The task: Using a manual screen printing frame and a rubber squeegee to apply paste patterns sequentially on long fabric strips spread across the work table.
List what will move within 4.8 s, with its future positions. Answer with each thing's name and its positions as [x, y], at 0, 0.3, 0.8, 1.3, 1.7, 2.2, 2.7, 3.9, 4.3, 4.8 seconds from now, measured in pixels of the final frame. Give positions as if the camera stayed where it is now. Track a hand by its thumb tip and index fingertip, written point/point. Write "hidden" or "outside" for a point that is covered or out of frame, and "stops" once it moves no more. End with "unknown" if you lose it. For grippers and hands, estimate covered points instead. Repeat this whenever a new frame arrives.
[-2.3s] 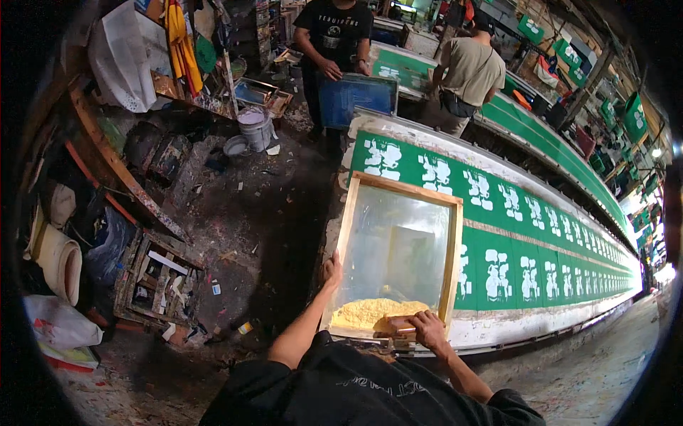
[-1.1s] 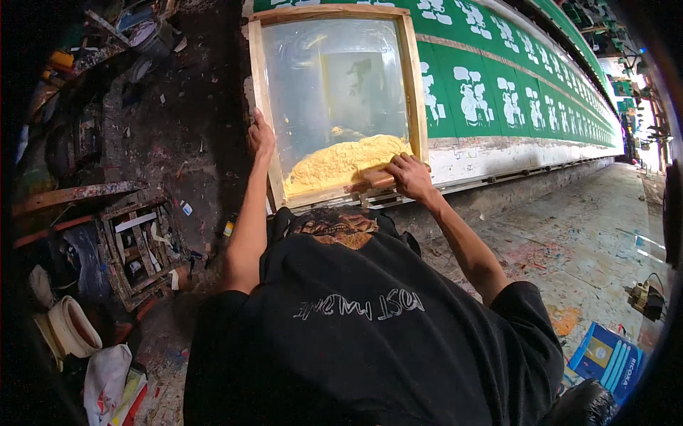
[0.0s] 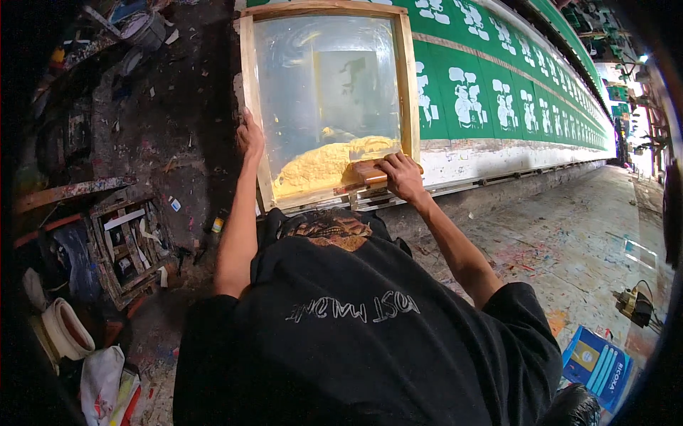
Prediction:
wooden-handled squeegee: [384, 170] [378, 154] [383, 147] [359, 156] [342, 159] [360, 147] [361, 142] [356, 151] [354, 154] [357, 139]
right hand: [389, 170]/[380, 162] [384, 157]/[375, 146] [386, 151]/[379, 142] [361, 164]/[357, 151] [343, 163]/[337, 153] [361, 150]/[356, 140] [360, 150]/[356, 140] [359, 154]/[354, 143] [357, 160]/[353, 149] [357, 148]/[352, 134]

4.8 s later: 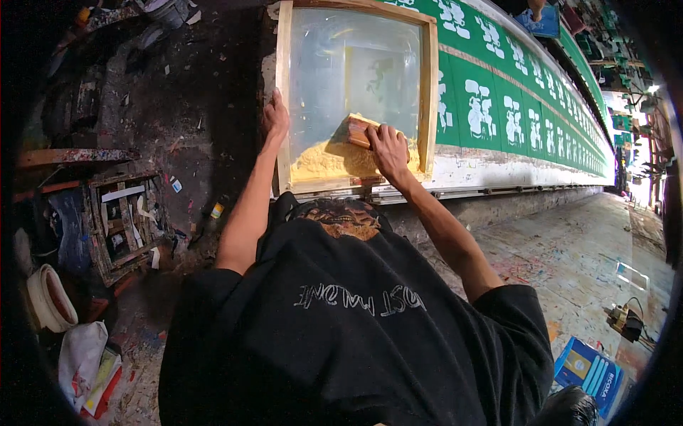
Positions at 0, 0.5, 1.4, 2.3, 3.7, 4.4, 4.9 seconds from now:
wooden-handled squeegee: [377, 136] [375, 144] [378, 151] [379, 150] [356, 163] [354, 177] [332, 167]
right hand: [375, 145]/[372, 131] [373, 147]/[370, 136] [376, 151]/[373, 142] [376, 150]/[373, 141] [358, 170]/[353, 157] [353, 179]/[346, 167] [339, 168]/[330, 159]

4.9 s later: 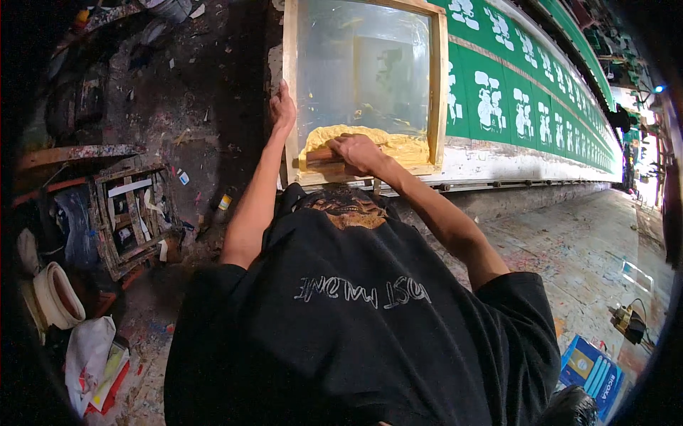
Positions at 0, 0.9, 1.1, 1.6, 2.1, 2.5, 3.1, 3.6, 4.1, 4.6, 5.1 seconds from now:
wooden-handled squeegee: [341, 155] [349, 147] [342, 152] [337, 158] [344, 163] [353, 144] [350, 152] [345, 146] [365, 150] [381, 139] [394, 141]
right hand: [348, 157]/[339, 147] [352, 155]/[345, 139] [343, 152]/[334, 142] [339, 158]/[331, 151] [344, 163]/[336, 153] [355, 150]/[344, 138] [351, 154]/[342, 140] [345, 152]/[334, 135] [360, 162]/[350, 147] [380, 146]/[374, 132] [393, 144]/[387, 134]

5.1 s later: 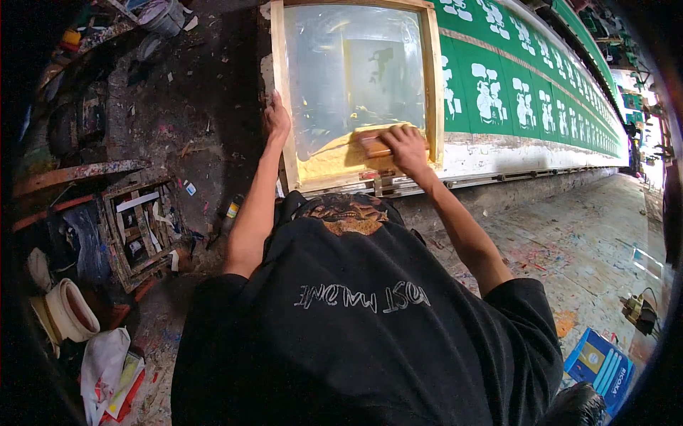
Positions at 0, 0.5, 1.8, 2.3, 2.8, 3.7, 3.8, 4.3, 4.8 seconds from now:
wooden-handled squeegee: [391, 142] [377, 152] [395, 146] [394, 145] [393, 149] [390, 151] [390, 150] [395, 150] [409, 147]
left hand: [274, 90]/[278, 104] [273, 90]/[277, 105] [272, 90]/[274, 105] [276, 90]/[278, 105] [269, 93]/[271, 105] [267, 90]/[265, 104] [262, 93]/[260, 101] [265, 90]/[263, 104] [278, 85]/[278, 99]
right hand: [391, 144]/[383, 135] [376, 158]/[373, 147] [405, 145]/[400, 140] [401, 150]/[399, 141] [404, 154]/[398, 143] [396, 154]/[393, 147] [396, 153]/[392, 146] [404, 155]/[402, 145] [414, 147]/[411, 141]

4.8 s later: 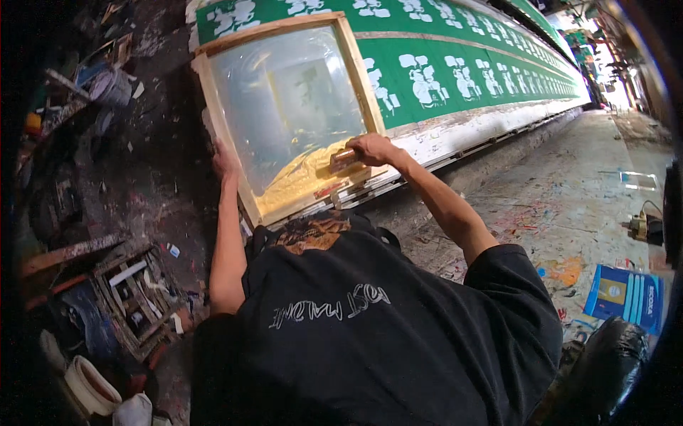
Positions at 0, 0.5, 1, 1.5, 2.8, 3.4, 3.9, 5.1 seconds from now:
wooden-handled squeegee: [356, 155] [345, 152] [344, 180] stops
left hand: [217, 137]/[224, 150] [214, 141]/[220, 154] [211, 145]/[224, 153] [218, 173]/[221, 173] [226, 221]/[232, 226] [223, 226]/[229, 232] [226, 223]/[230, 232] [230, 234]/[230, 238]
right hand: [358, 154]/[354, 149] [349, 152]/[337, 145] [350, 184]/[343, 175] [353, 190]/[345, 174] [408, 165]/[411, 164] [416, 157]/[419, 172] [417, 158]/[418, 172] [407, 162]/[417, 178]

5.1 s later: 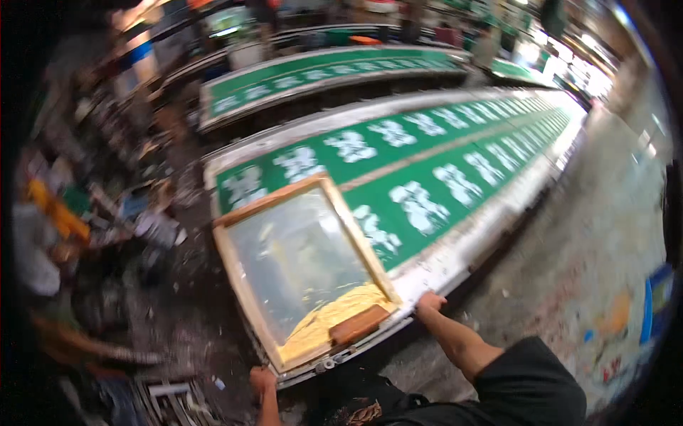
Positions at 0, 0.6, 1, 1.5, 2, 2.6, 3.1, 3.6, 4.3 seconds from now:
left hand: [266, 368]/[266, 371] [258, 365]/[258, 371] [265, 361]/[262, 365] [252, 362]/[256, 370] [259, 362]/[259, 370] [262, 362]/[261, 372] [263, 361]/[265, 372] [263, 360]/[263, 373] [259, 357]/[259, 367]

